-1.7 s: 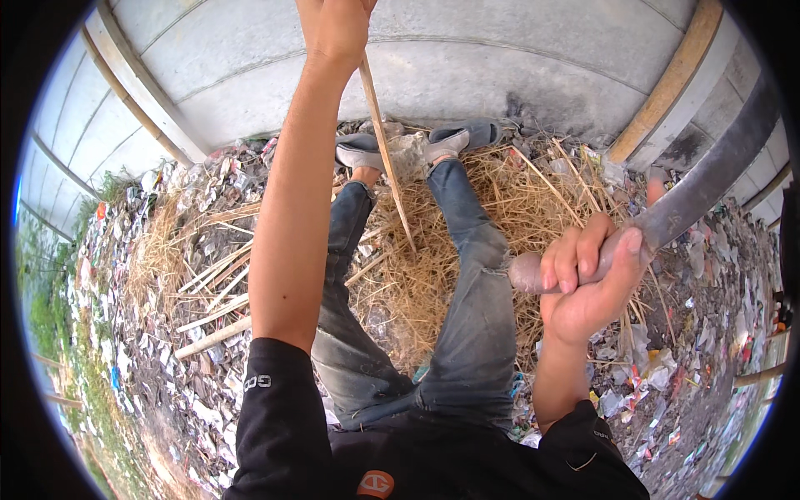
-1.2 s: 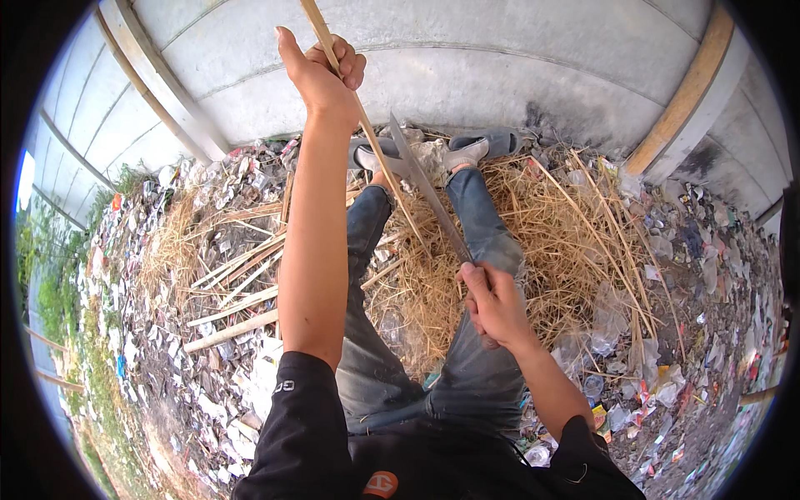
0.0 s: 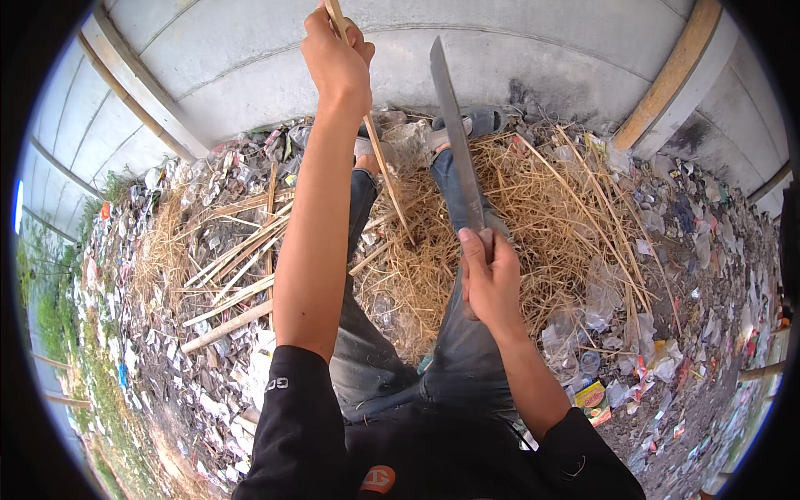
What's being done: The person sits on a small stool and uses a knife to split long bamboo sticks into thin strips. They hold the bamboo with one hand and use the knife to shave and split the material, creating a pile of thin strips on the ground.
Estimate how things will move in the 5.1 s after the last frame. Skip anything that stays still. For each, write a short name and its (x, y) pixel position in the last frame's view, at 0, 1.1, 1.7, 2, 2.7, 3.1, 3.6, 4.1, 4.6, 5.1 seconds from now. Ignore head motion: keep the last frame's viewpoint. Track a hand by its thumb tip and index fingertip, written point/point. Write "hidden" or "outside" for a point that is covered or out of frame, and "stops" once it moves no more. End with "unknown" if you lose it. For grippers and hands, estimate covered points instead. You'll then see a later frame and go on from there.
long flat bamboo stick: (368, 120) (350, 109) (329, 116) (321, 133) (363, 107) (312, 159) (176, 275) (142, 238) (256, 171) (240, 188)
machete with wooden handle: (465, 169) (462, 250) (444, 293) (461, 285) (453, 291) (456, 295) (426, 309) (406, 288) (421, 302) (426, 326)
left hand: (317, 12)/(338, 43) (294, 20)/(327, 44) (260, 28)/(304, 54) (209, 57)/(278, 74) outside/(325, 38) (246, 84)/(288, 112) (112, 282)/(145, 261) unknown
right hand: (469, 233)/(468, 245) (455, 284)/(457, 292) (433, 310)/(434, 321) (452, 305)/(453, 316) (441, 318)/(442, 325) (449, 320)/(454, 325) (425, 351)/(433, 353) (392, 332)/(401, 332) (409, 335)/(412, 340) (413, 367)/(418, 369)

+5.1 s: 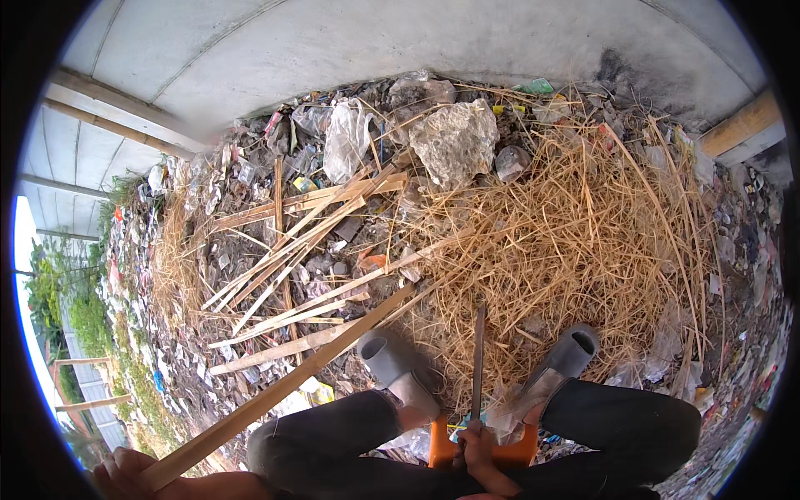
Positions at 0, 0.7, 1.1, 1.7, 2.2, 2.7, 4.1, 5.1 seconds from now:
long flat bamboo stick: (190, 443) outside hidden outside outside outside outside outside
machete with wooden handle: (476, 381) (477, 395) outside (487, 443) hidden hidden (521, 460) (501, 438)
right hand: (458, 430)/(463, 432) (463, 419)/(466, 425) outside (492, 476)/(480, 485) outside unknown

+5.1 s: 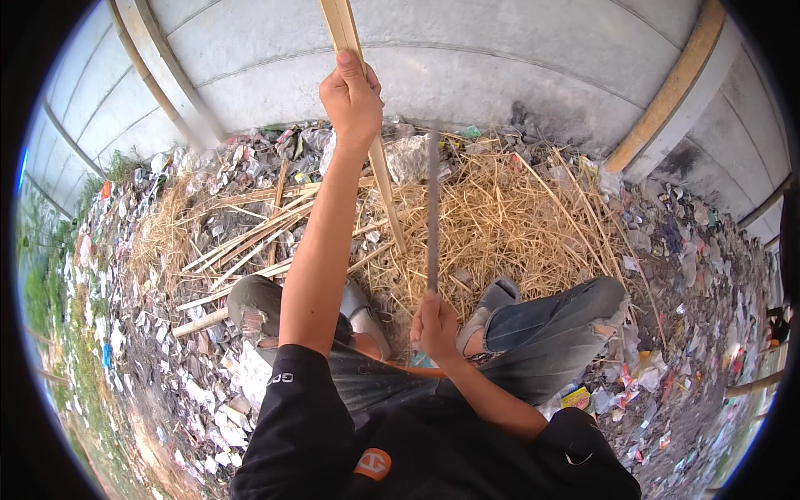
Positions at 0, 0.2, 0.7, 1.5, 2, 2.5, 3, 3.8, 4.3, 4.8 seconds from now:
long flat bamboo stick: (375, 150) (377, 160) (322, 135) (169, 179) (232, 176) (279, 171) (330, 151) (330, 144) (300, 145) (306, 149)
machete with wooden handle: (432, 237) (454, 243) (425, 286) (456, 219) (453, 248) (444, 259) (410, 231) (577, 130) (476, 166) (423, 259)
left hand: (337, 55)/(364, 92) (346, 60)/(375, 102) (206, 1)/(281, 32) unknown
right hand: (454, 302)/(434, 313) (463, 272)/(446, 300) (426, 300)/(423, 324) (459, 249)/(454, 279) (458, 277)/(457, 306) (451, 290)/(448, 316) (427, 266)/(435, 294) (589, 196)/(529, 213) (493, 218)/(458, 252) (427, 288)/(416, 316)

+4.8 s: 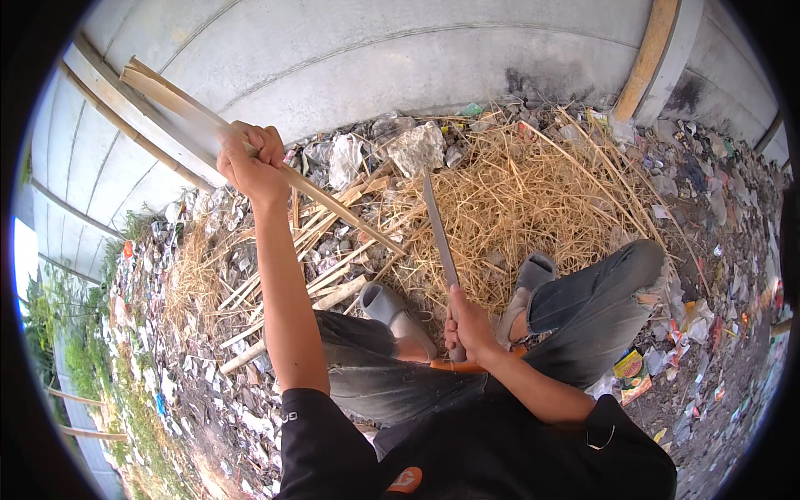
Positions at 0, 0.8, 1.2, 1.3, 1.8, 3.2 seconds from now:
long flat bamboo stick: (292, 177) (234, 185) (203, 244) (187, 258) (196, 230) (306, 211)
machete with wooden handle: (445, 256) (443, 153) (496, 238) (489, 205) (442, 245) (554, 211)
left hand: (220, 128)/(256, 143) (66, 175)/(125, 155) unknown
right hand: (456, 285)/(450, 316) (459, 246)/(452, 276) (495, 250)/(492, 281) (497, 238)/(494, 271) (460, 296)/(465, 321) (497, 221)/(498, 231)

